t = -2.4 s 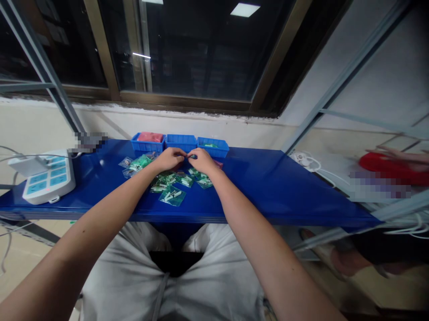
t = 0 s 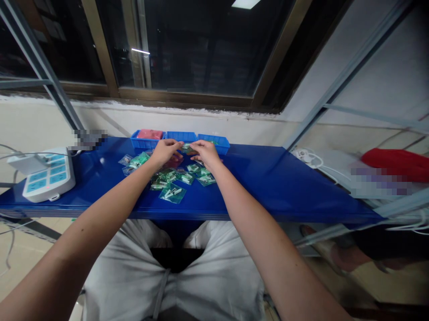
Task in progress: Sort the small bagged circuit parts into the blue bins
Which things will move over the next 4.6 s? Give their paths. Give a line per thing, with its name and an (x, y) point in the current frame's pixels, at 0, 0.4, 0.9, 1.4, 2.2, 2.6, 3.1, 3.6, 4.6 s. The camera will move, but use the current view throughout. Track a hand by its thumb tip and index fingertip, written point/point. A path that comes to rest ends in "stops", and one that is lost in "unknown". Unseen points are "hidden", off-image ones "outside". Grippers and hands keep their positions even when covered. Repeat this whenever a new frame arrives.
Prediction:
green bag of circuit parts: (187, 148) (187, 149) (208, 135) (215, 142) stops
pink bag of circuit parts: (218, 161) (218, 161) (218, 161) (201, 160) (192, 149) (192, 152) (188, 149) (188, 148) (187, 145)
left hand: (185, 144)/(183, 148) (185, 151)/(181, 148) (180, 151)/(182, 150) (180, 155)/(184, 157) (186, 153)/(184, 142) (188, 151)/(182, 153) (181, 148)/(178, 150) (179, 145)/(177, 150) (181, 148)/(180, 143)
right hand: (189, 143)/(191, 146) (188, 150)/(189, 144) (208, 140)/(209, 134) (197, 153)/(197, 151) (199, 143)/(196, 141) (194, 142)/(194, 138) (196, 152)/(196, 148) (195, 151)/(196, 148) (195, 151)/(190, 140)

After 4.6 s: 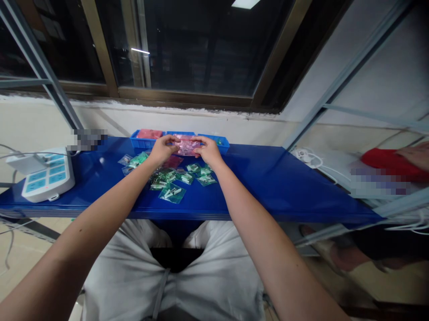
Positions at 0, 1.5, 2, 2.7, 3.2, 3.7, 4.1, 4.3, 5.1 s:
pink bag of circuit parts: (187, 145) (151, 133) stops
pink bag of circuit parts: (173, 161) (173, 161) (173, 161) (173, 161) (173, 161) (173, 161) (179, 159) (178, 159) (190, 143)
left hand: (181, 148)/(180, 142) (150, 134)/(149, 132) (154, 139)/(154, 136) (145, 137)/(152, 136) unknown
right hand: (195, 151)/(189, 140) (187, 152)/(185, 151) (186, 153)/(184, 154) (185, 154)/(183, 157) (184, 155)/(182, 158) (184, 154)/(182, 157) (186, 154)/(183, 157) (186, 154)/(183, 157) (188, 147)/(190, 142)

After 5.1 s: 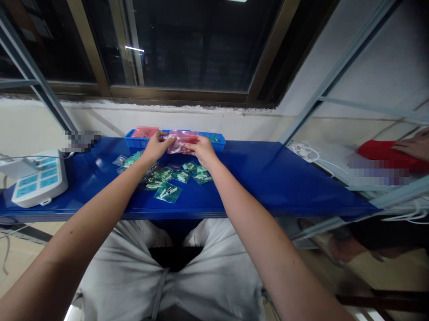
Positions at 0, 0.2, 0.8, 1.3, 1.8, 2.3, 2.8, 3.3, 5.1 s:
pink bag of circuit parts: (182, 142) (180, 144) (177, 141) (181, 144) (182, 148) (181, 146) (179, 141) (179, 141) (152, 134)
left hand: (176, 139)/(170, 137) (179, 139)/(175, 142) (174, 136)/(168, 138) (175, 141)/(170, 133) (180, 142)/(173, 143) (177, 140)/(171, 144) (173, 135)/(172, 139) (176, 144)/(171, 140) (151, 136)/(153, 134)
right hand: (183, 146)/(184, 141) (182, 146)/(186, 143) (184, 141)/(186, 144) (185, 140)/(187, 138) (188, 138)/(187, 140) (188, 141)/(189, 142) (189, 134)/(189, 139) (187, 146)/(188, 139) (188, 144)/(187, 145)

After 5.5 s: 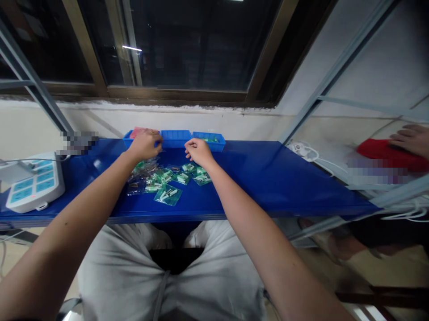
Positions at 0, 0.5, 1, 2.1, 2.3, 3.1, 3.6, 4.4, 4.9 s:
small clear bag of parts: hidden (163, 150) (175, 152) (175, 154) (175, 155) (176, 154) (176, 154) hidden hidden
left hand: (161, 148)/(164, 145) (163, 149)/(161, 151) (177, 148)/(175, 148) (175, 153)/(172, 155) (175, 150)/(172, 152) (176, 149)/(173, 151) (175, 152)/(172, 151) (169, 144)/(170, 136) (163, 161)/(163, 154)
right hand: (186, 146)/(185, 148) (188, 147)/(186, 149) (179, 151)/(181, 152) (181, 151)/(181, 154) (180, 150)/(180, 152) (178, 149)/(181, 150) (181, 153)/(180, 152) stops

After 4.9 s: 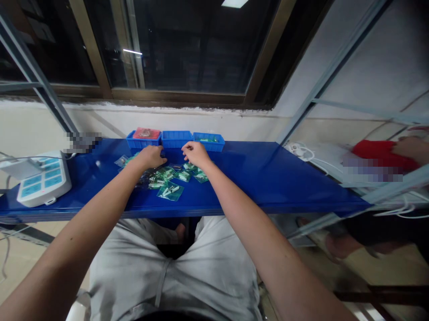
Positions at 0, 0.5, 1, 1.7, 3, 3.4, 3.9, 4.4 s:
small clear bag of parts: (164, 161) (172, 145) (179, 149) (178, 151) (170, 135) hidden hidden hidden
left hand: (165, 160)/(165, 153) (173, 144)/(172, 145) (176, 149)/(175, 154) (178, 147)/(175, 148) (174, 140)/(173, 134) (170, 143)/(172, 130) (162, 161)/(159, 158) (167, 148)/(168, 150)

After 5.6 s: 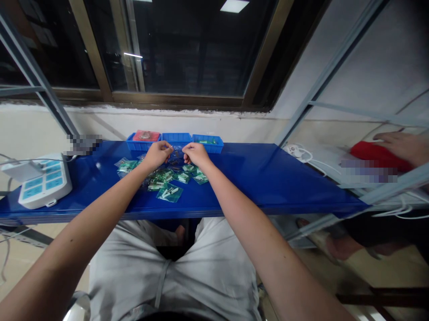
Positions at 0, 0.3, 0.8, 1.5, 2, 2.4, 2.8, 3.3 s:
small clear bag of parts: (176, 154) (177, 154) (177, 151) (176, 137) hidden hidden hidden hidden
left hand: (174, 149)/(171, 151) (174, 147)/(174, 150) (176, 154)/(174, 153) (176, 144)/(177, 135) (155, 156)/(146, 152) (166, 161)/(160, 156) (177, 155)/(178, 158) (174, 148)/(178, 151)

